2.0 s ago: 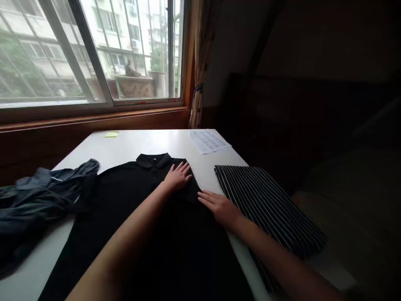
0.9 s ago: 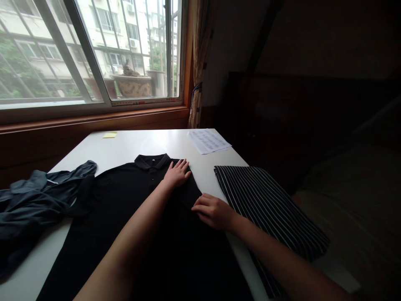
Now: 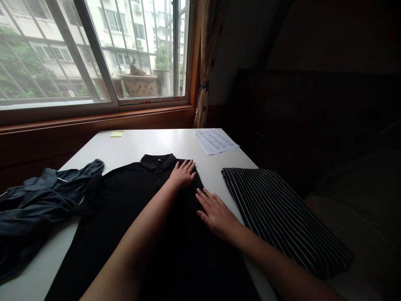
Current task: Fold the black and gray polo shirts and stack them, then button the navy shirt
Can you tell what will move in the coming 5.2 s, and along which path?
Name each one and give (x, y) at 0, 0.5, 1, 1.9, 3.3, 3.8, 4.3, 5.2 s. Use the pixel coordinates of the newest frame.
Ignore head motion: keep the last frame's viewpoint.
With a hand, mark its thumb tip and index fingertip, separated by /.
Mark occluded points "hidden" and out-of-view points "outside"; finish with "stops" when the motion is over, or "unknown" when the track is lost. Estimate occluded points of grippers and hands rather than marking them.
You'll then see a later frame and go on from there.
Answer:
black polo shirt: (155, 230) (155, 230) (155, 230) (155, 230) (160, 241) hidden hidden (160, 247)
right hand: (198, 213)/(195, 195) (200, 221)/(198, 200) (196, 213)/(195, 194) (175, 178)/(184, 168) (184, 182)/(190, 171) unknown

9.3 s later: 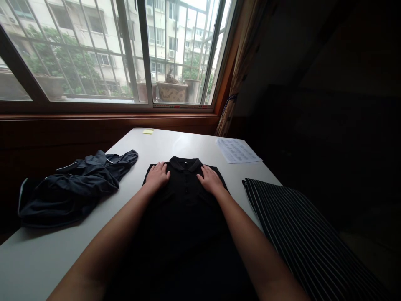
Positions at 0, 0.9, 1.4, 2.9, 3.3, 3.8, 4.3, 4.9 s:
right hand: (198, 175)/(202, 167) (198, 174)/(202, 167) (206, 171)/(209, 167) (208, 171)/(215, 166) (208, 170)/(215, 165) (209, 170)/(217, 166) (208, 170)/(215, 165) (213, 182)/(215, 172)

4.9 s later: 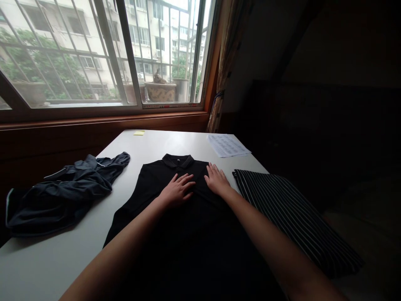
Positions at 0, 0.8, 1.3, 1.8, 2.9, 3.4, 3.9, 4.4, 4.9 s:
left hand: (192, 194)/(196, 184) (159, 197)/(160, 181) (134, 235)/(137, 212) (130, 268)/(136, 238) (154, 281)/(171, 259) (144, 269)/(155, 241) (138, 275)/(147, 246) stops
right hand: (205, 177)/(207, 167) (200, 187)/(203, 176) (201, 187)/(203, 176) (205, 202)/(207, 188) (204, 265)/(195, 230) (203, 283)/(191, 244) (219, 274)/(207, 247) (226, 257)/(215, 235) (251, 208)/(256, 195)

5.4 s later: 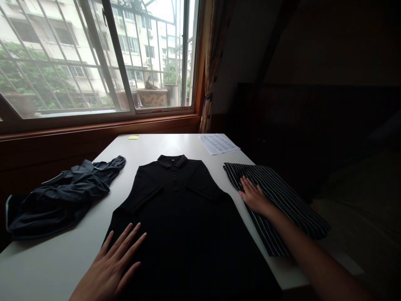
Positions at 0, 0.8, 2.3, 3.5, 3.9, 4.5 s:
black polo shirt: (175, 232) (175, 232) (173, 236) (191, 232) (189, 230) (188, 229)
left hand: (139, 263)/(147, 236) (122, 214)/(121, 200) (104, 228)/(109, 215) unknown

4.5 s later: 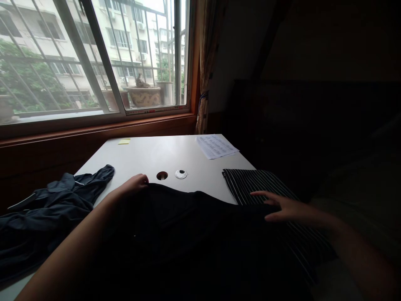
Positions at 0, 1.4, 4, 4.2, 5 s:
black polo shirt: (185, 255) (177, 227) (184, 237) (186, 232) (186, 222)
left hand: (148, 186)/(148, 184) (129, 172)/(128, 168) (136, 185)/(134, 181) (134, 182)/(130, 182) (130, 175)/(130, 169)
right hand: (266, 216)/(252, 194) (241, 172)/(243, 168) (237, 173)/(240, 174) (239, 168)/(241, 168) (236, 164)/(238, 159)

